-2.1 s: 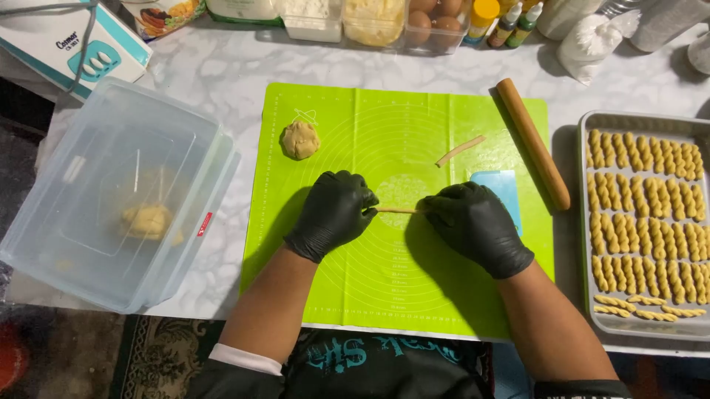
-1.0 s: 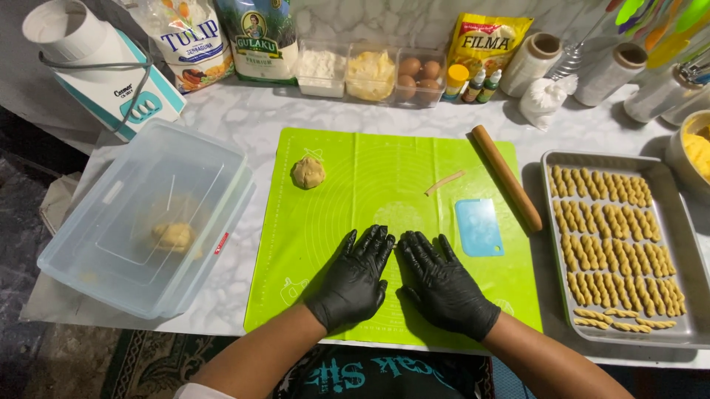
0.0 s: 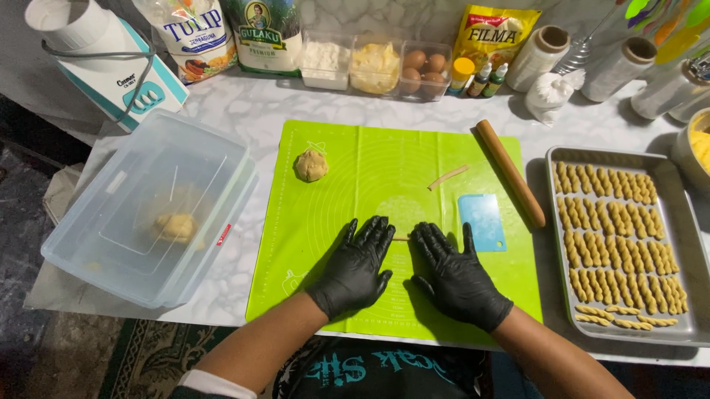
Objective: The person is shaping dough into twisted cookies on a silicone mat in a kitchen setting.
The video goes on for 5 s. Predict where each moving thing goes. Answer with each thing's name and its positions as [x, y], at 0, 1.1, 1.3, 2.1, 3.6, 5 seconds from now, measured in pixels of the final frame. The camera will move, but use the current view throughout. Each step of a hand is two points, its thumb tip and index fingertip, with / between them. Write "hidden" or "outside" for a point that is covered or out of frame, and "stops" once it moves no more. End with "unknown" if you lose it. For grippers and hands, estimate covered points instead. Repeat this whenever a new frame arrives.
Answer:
left hand: [392, 272]/[393, 228] [391, 260]/[390, 217] [392, 284]/[390, 236] [393, 268]/[388, 223] [362, 245]/[365, 226] [368, 226]/[378, 203]
right hand: [414, 279]/[415, 237] [420, 268]/[427, 225] [419, 291]/[430, 245] [419, 275]/[434, 232] [442, 248]/[443, 237] [445, 256]/[447, 249]

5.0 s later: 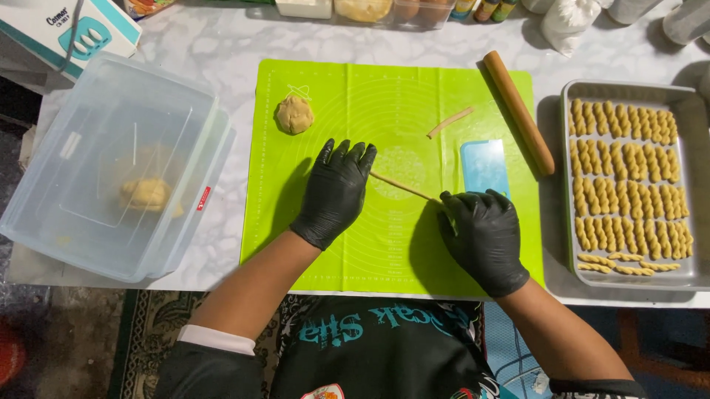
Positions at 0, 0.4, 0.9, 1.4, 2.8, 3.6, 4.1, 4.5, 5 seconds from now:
long thin dough strand: [404, 187] [400, 187] [401, 189] [399, 190] [397, 189] [393, 189] [400, 188] [402, 176] [396, 169]
left hand: [362, 181]/[371, 155] [353, 193]/[366, 169] [355, 197]/[366, 167] [356, 222]/[365, 191] [359, 194]/[362, 179] [357, 197]/[360, 191] [379, 171]/[380, 174] [394, 163]/[398, 151] [397, 167]/[404, 146]
right hand: [444, 211]/[447, 204] [436, 223]/[436, 199] [440, 220]/[439, 197] [435, 206]/[435, 176] [439, 174]/[442, 171] [427, 169]/[436, 173] [424, 169]/[429, 162] [410, 166]/[411, 162] [403, 171]/[402, 165]

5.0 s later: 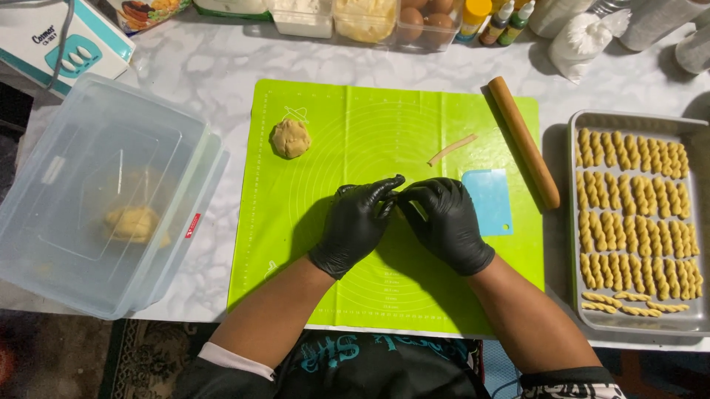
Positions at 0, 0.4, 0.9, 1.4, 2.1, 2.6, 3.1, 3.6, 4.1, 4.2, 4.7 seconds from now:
long thin dough strand: [396, 199] [397, 203] [405, 211] [405, 225] [408, 208] stops
left hand: [397, 198]/[405, 178] [396, 203]/[411, 178] [408, 213]/[412, 200] [406, 219]/[406, 215] [398, 198]/[402, 196] [401, 197]/[398, 191] [394, 200]/[397, 192] [394, 203]/[396, 195] [394, 203]/[399, 189] [394, 203]/[400, 186] [392, 205]/[398, 183]
right hand: [403, 201]/[403, 196] [402, 205]/[410, 195] [398, 215]/[404, 198] [415, 199]/[394, 225] [417, 217]/[411, 207] [431, 198]/[417, 204] [409, 210]/[411, 198] [411, 207]/[412, 195] [422, 211]/[415, 188] [425, 206]/[416, 187] [411, 211]/[414, 187]

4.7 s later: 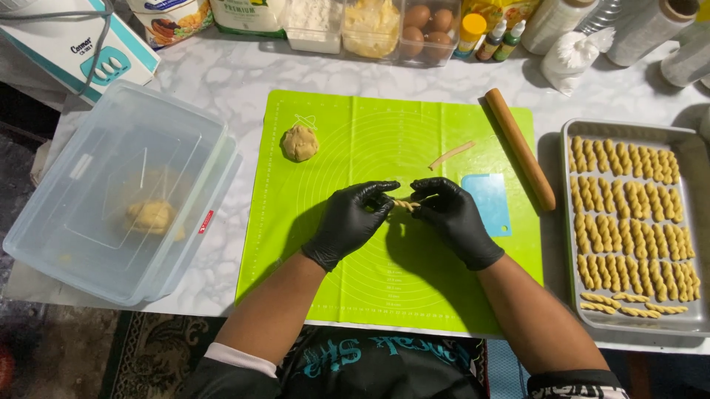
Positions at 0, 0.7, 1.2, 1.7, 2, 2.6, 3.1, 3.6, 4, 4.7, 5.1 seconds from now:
left hand: [393, 202]/[399, 182] [393, 210]/[393, 204] [391, 206]/[381, 212] [387, 203]/[378, 207] [383, 202]/[374, 204] [378, 207]/[377, 207] [373, 203]/[378, 198] [376, 203]/[378, 197] [377, 202]/[377, 198] stops
right hand: [411, 210]/[414, 187] [410, 207]/[406, 200] [412, 206]/[400, 201] [411, 209]/[400, 197] [419, 214]/[408, 195] [418, 218]/[418, 203] stops

